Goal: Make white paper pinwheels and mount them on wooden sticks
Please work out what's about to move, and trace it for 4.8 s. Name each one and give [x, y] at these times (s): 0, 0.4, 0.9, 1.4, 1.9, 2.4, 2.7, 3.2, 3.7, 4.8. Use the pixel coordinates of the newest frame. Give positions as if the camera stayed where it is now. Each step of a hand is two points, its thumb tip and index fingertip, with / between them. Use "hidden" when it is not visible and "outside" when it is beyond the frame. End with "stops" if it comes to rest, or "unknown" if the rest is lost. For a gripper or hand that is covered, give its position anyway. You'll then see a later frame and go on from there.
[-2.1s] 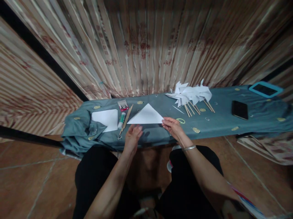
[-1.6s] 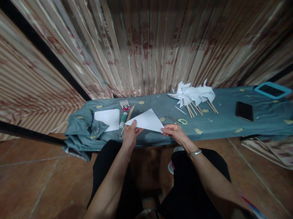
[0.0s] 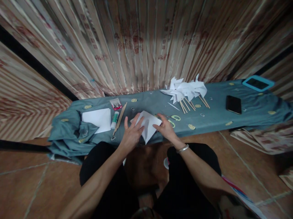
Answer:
left hand: [141, 131]/[147, 129] [138, 134]/[142, 135] [136, 132]/[137, 135] [137, 130]/[137, 121] [144, 138]/[145, 128] [146, 138]/[145, 127] [146, 138]/[145, 127] [146, 139]/[145, 127] [144, 140]/[145, 127] [128, 147]/[128, 134]
right hand: [153, 125]/[156, 115] [155, 136]/[147, 132] [152, 130]/[152, 133] [151, 128]/[152, 125] [152, 128]/[152, 125] [152, 127]/[152, 124] [151, 127]/[152, 123] [144, 128]/[148, 118] [146, 131]/[150, 120] [164, 127]/[162, 121]

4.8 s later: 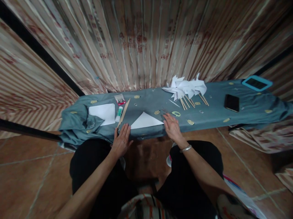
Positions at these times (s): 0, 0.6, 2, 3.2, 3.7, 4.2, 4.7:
creased white paper square: [145, 121] [144, 121] [144, 108] [143, 101] [136, 101] [133, 99] [136, 101]
green-handled scissors: [173, 114] [173, 114] [170, 118] [157, 113] [156, 113] [150, 128] [149, 125]
left hand: [130, 138]/[131, 127] [133, 135]/[129, 124] [143, 114]/[139, 111] [149, 109]/[145, 107] [140, 107]/[134, 101] [136, 106]/[130, 100] [138, 107]/[132, 101]
right hand: [164, 121]/[162, 116] [158, 118]/[158, 112] [171, 118]/[171, 115] [150, 110]/[153, 110] [151, 114]/[150, 114] [146, 131]/[144, 129] [146, 129]/[144, 127]

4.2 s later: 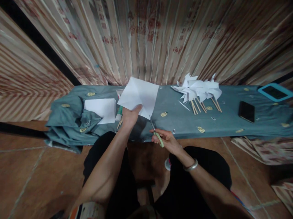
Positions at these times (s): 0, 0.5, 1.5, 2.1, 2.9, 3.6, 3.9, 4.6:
creased white paper square: [139, 96] [143, 99] [145, 100] [146, 101] [149, 104] [151, 105] stops
left hand: [142, 105]/[134, 97] [144, 107]/[137, 98] [145, 108]/[141, 102] [147, 109]/[143, 105] [150, 112]/[146, 107] [152, 113]/[147, 110] stops
right hand: [152, 138]/[148, 133] [152, 135]/[149, 131] [153, 135]/[149, 130] [153, 135]/[150, 130] [152, 135]/[151, 130] [153, 134]/[152, 133] [153, 133]/[154, 133] [153, 133]/[155, 135]

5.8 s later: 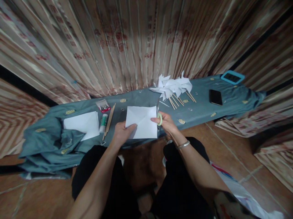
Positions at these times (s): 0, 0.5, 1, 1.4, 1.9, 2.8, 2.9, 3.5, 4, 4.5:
creased white paper square: [141, 122] [145, 109] [126, 109] [120, 106] [123, 107] [123, 107] [122, 107] [124, 107] [125, 107] [128, 109]
green-handled scissors: [159, 116] [162, 111] [150, 118] [142, 137] [141, 135] [141, 134] [140, 134] [141, 134] stops
left hand: [137, 125]/[134, 125] [136, 118]/[135, 119] [121, 113]/[118, 110] [114, 111]/[109, 107] [117, 111]/[113, 108] [116, 112]/[112, 108] [116, 112]/[112, 108] [117, 113]/[114, 109] [118, 112]/[116, 109] [121, 113]/[117, 109]
right hand: [151, 119]/[152, 116] [154, 111]/[156, 110] [146, 119]/[144, 120] [139, 144]/[135, 141] [137, 141]/[134, 139] [136, 142]/[134, 139] [136, 142]/[134, 139] [136, 141]/[135, 138] [135, 141]/[135, 137] [136, 140]/[136, 135]

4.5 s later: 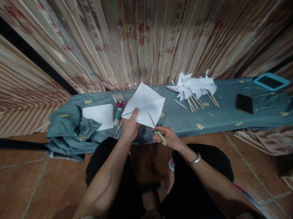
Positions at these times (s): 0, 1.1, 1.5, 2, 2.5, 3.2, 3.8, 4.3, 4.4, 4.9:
creased white paper square: [145, 105] [147, 106] [147, 106] [147, 106] [148, 106] [139, 104] [155, 132] [162, 107] [158, 109] [139, 106]
green-handled scissors: [157, 130] [157, 129] [157, 129] [157, 129] [157, 129] [160, 136] [175, 123] [180, 112] [176, 112] [164, 119]
left hand: [138, 108]/[134, 104] [140, 110]/[137, 105] [140, 110]/[137, 105] [142, 109]/[137, 105] [142, 109]/[137, 105] [134, 107]/[129, 103] [150, 127]/[146, 123] [160, 126]/[155, 114] [163, 126]/[157, 113] [143, 114]/[138, 109]
right hand: [151, 138]/[150, 133] [151, 137]/[150, 133] [151, 138]/[151, 133] [151, 137]/[151, 134] [151, 137]/[152, 134] [155, 144]/[154, 141] [166, 131]/[166, 123] [170, 110]/[173, 107] [166, 111]/[169, 107] [154, 120]/[155, 119]

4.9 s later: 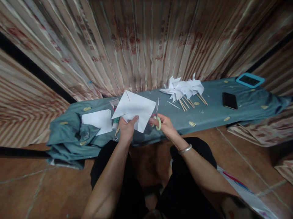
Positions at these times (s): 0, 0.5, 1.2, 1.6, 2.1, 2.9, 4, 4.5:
creased white paper square: [135, 109] [131, 107] [133, 107] [134, 108] [134, 108] [135, 108] [140, 110] [141, 109]
green-handled scissors: [157, 119] [149, 138] [147, 136] [146, 136] [146, 136] [146, 135] [148, 134] [148, 133]
right hand: [149, 120]/[150, 120] [143, 142]/[142, 143] [141, 140]/[141, 141] [140, 142]/[142, 141] [141, 141]/[142, 142] [140, 140]/[142, 140] [141, 138]/[143, 139] [141, 137]/[143, 137]

